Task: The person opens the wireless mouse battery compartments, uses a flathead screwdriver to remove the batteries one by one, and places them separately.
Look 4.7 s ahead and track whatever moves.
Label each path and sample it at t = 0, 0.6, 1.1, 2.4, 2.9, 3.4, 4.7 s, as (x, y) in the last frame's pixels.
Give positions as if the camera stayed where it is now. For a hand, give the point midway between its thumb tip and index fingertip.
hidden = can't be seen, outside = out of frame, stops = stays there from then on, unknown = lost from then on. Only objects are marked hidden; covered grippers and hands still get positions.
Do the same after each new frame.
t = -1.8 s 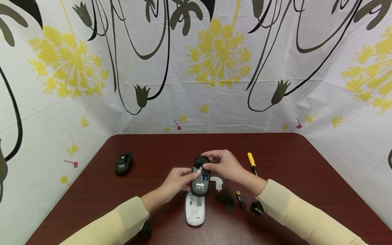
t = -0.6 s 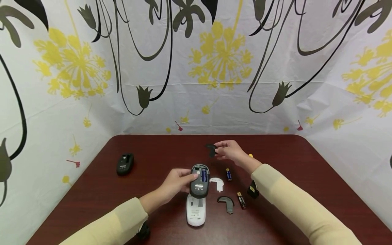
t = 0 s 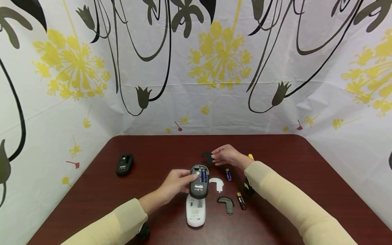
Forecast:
right hand: (215, 155) (215, 160) (215, 161) (219, 155) (234, 146) (252, 146) (255, 158)

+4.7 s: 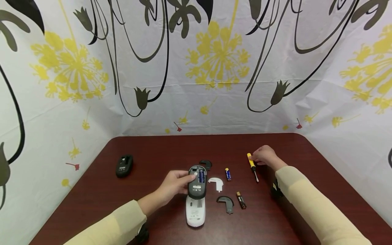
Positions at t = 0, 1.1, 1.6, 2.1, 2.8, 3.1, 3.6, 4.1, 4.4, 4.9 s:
yellow-handled flathead screwdriver: (253, 167) (247, 160) (240, 151) (226, 144) (206, 154) (207, 157) (205, 162) (205, 162) (206, 159) (211, 156)
left hand: (199, 176) (199, 176) (200, 176) (200, 176) (199, 176) (200, 176) (201, 176) (202, 180) stops
right hand: (255, 158) (251, 149) (246, 140) (234, 133) (219, 143) (216, 149) (209, 161) (207, 160) (209, 151) (218, 142)

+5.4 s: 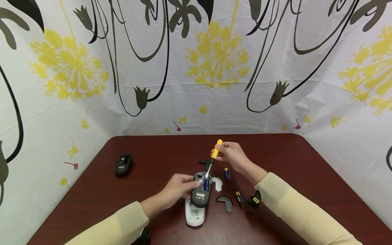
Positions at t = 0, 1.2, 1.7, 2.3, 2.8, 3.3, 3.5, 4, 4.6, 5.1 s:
yellow-handled flathead screwdriver: (214, 158) (214, 160) (212, 163) (210, 159) (213, 153) (223, 145) (226, 144) (241, 148) (252, 157) (255, 161)
right hand: (219, 146) (218, 154) (217, 156) (216, 155) (220, 145) (232, 137) (239, 137) (252, 141) (255, 152) (257, 158)

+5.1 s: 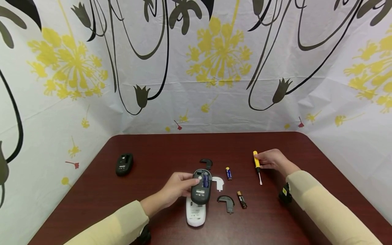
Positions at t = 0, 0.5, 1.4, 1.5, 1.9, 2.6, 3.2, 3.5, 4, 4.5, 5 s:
right hand: (259, 157) (259, 158) (259, 160) (259, 160) (259, 159) (248, 151) (227, 156) (219, 163) (212, 174) (210, 178) (210, 179)

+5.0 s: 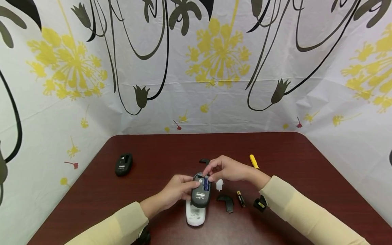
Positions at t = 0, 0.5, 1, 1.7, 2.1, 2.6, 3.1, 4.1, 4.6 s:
dark gray wireless mouse: (201, 190) (201, 190) (201, 190) (198, 188) (196, 187) (190, 181) (178, 173) (171, 175) (169, 175)
blue AA battery: (206, 183) (206, 181) (214, 156) (231, 150) (234, 152) (233, 157) (232, 160) stops
left hand: (204, 184) (204, 184) (203, 183) (201, 181) (199, 180) (192, 175) (180, 168) (172, 169) (169, 169)
right hand: (209, 178) (210, 173) (219, 152) (235, 144) (238, 147) (236, 151) (236, 154) (234, 155) (234, 157)

